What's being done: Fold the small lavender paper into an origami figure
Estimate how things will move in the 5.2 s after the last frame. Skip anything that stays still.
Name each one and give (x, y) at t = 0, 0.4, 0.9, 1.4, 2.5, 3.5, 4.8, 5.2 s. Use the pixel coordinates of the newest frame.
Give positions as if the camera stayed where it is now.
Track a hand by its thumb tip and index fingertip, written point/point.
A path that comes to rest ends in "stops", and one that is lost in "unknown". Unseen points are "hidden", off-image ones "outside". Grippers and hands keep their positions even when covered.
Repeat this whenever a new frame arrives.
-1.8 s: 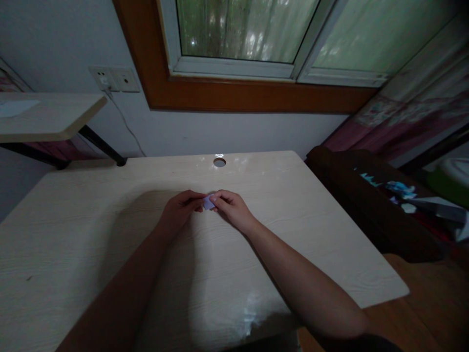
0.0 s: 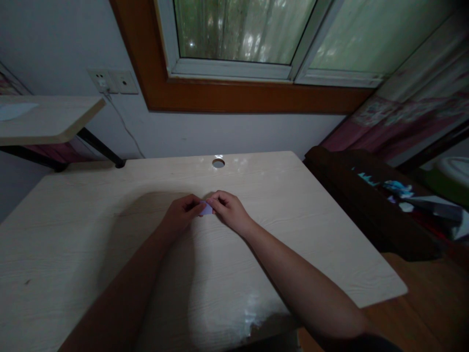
small folded lavender paper: (206, 208) (205, 206) (206, 208) (209, 207) (208, 207) (204, 204) (203, 200) (206, 194)
left hand: (205, 206)/(203, 209) (202, 202)/(202, 208) (204, 204)/(203, 209) (205, 205)/(207, 212) (206, 205)/(205, 209) (201, 201)/(201, 204) (197, 196)/(197, 201) (201, 199)/(201, 202)

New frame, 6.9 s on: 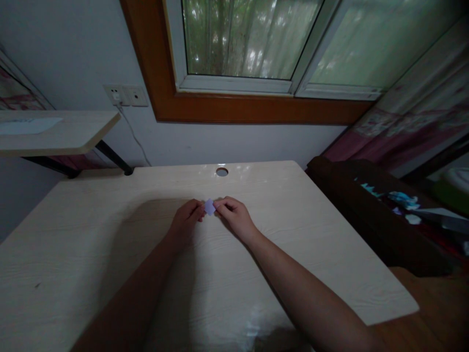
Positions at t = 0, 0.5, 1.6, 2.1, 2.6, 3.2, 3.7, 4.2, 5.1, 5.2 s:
small folded lavender paper: (210, 206) (208, 208) (212, 217) (214, 219) (215, 214) (212, 210) (210, 207) (211, 204) (209, 201) (209, 201)
left hand: (204, 207)/(204, 215) (209, 210)/(208, 213) (210, 212)/(213, 222) (212, 212)/(213, 227) (211, 211)/(213, 226) (207, 208)/(210, 217) (211, 213)/(211, 219) (206, 206)/(206, 212) stops

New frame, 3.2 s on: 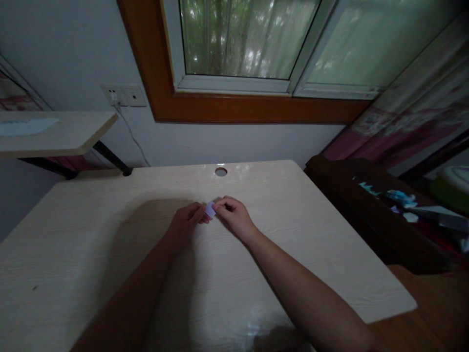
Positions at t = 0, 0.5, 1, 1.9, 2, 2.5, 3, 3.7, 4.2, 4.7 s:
left hand: (206, 208)/(209, 218) (210, 213)/(210, 220) (205, 206)/(205, 212) (202, 204)/(203, 210) (202, 204)/(204, 210) (204, 206)/(203, 202) (208, 212)/(213, 204) (204, 205)/(204, 209) stops

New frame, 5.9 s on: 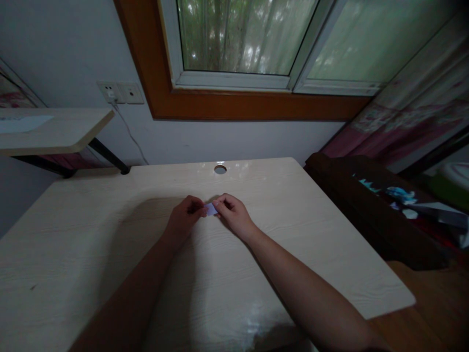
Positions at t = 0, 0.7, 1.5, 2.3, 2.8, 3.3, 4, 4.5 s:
right hand: (214, 202)/(215, 208) (211, 206)/(212, 209) (215, 202)/(214, 211) (214, 211)/(211, 212) (215, 206)/(213, 207) (211, 211)/(210, 213) (220, 199)/(220, 202) (217, 201)/(216, 203)

